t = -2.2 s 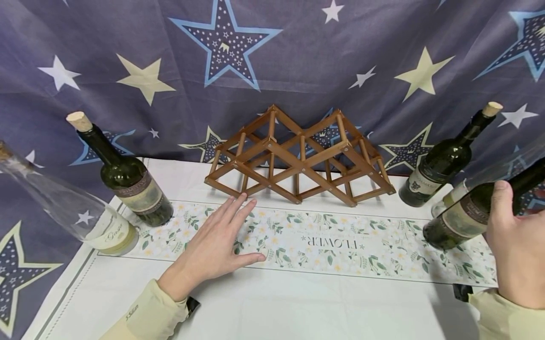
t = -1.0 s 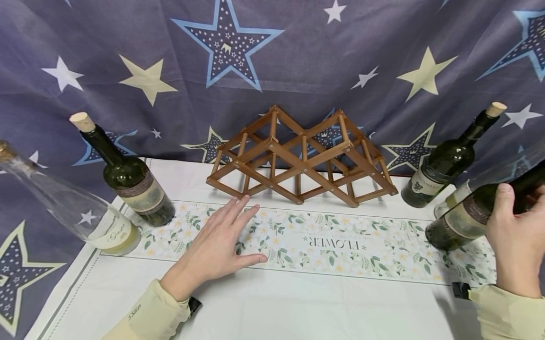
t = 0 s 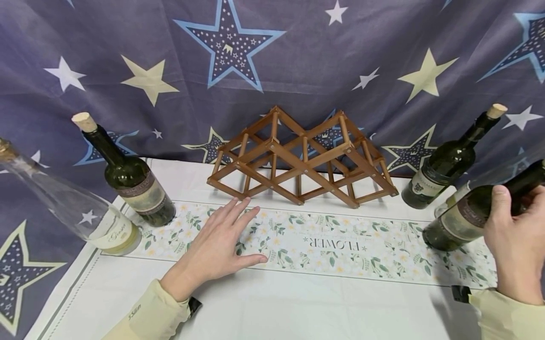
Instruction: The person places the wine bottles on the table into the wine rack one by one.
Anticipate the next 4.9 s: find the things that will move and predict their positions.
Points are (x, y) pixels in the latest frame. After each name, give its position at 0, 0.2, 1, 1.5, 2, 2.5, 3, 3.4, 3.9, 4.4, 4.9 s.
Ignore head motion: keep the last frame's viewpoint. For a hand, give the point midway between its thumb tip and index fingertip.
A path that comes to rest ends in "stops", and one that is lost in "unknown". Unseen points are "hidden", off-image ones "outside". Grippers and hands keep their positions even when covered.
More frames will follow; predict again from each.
green wine bottle with picture label: (475, 212) (473, 212) (451, 212) (433, 209) (406, 210) (379, 212) (350, 220) (332, 228) (315, 236) (313, 240) (309, 239)
right hand: (498, 184) (497, 182) (478, 184) (462, 185) (436, 188) (411, 194) (384, 203) (367, 211) (350, 221) (346, 224) (343, 224)

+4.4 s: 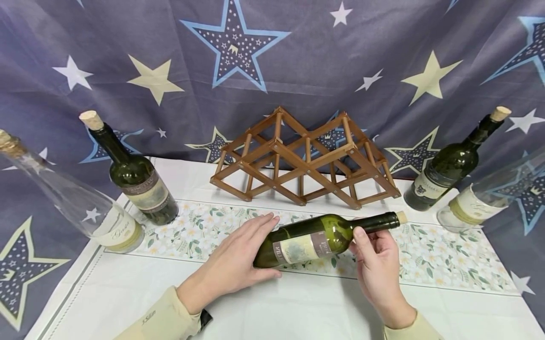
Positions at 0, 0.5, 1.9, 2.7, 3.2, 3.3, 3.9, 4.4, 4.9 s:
green wine bottle with picture label: (317, 239) (312, 238) (302, 227) (299, 232) (303, 238) (303, 238) (304, 244) stops
left hand: (273, 244) (271, 243) (260, 232) (259, 233) (260, 236) (260, 237) (261, 242) stops
right hand: (349, 224) (346, 224) (332, 232) (334, 234) (329, 234) (328, 234) (327, 238) stops

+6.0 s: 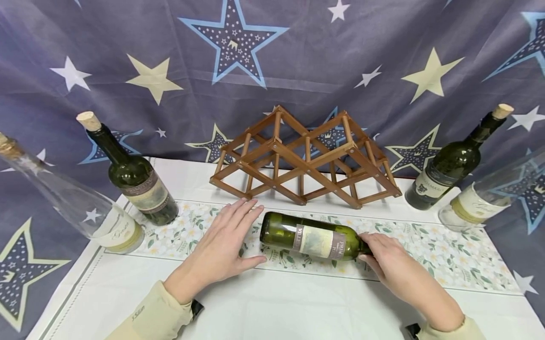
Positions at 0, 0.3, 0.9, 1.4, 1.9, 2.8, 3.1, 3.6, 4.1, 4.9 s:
green wine bottle with picture label: (326, 240) (337, 240) (361, 236) (381, 237) (393, 235) (405, 230) (402, 229) (397, 226) (386, 223) (374, 213)
left hand: (257, 232) (253, 233) (247, 232) (245, 232) (242, 232) (240, 232) unknown
right hand: (351, 245) (360, 246) (382, 248) (402, 252) (414, 253) (422, 254) (420, 254) (413, 254) (392, 260) (374, 251)

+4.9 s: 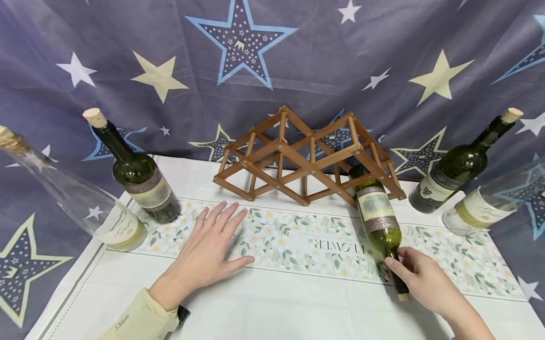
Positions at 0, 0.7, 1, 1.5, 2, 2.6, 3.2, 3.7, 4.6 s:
green wine bottle with picture label: (378, 215) (373, 202) (371, 197) (370, 193) (369, 188) stops
right hand: (378, 254) (369, 239) (368, 233) (367, 228) (366, 221) (365, 218) (364, 217) (370, 213) (451, 200)

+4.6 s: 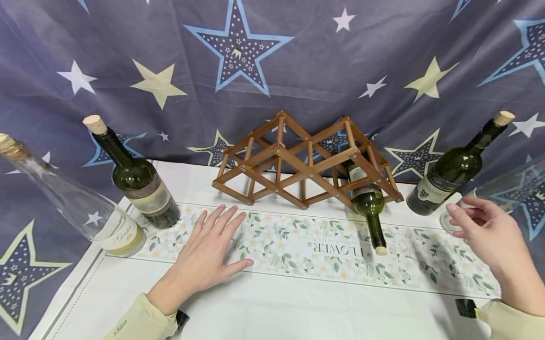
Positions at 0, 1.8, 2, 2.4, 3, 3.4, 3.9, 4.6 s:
clear wine bottle with white and gold label: (504, 193) (499, 198) (498, 198) (498, 199) (499, 207) (495, 206) (491, 204) (480, 202)
right hand: (447, 202) (516, 169) (515, 169) (517, 172) (515, 179) unknown

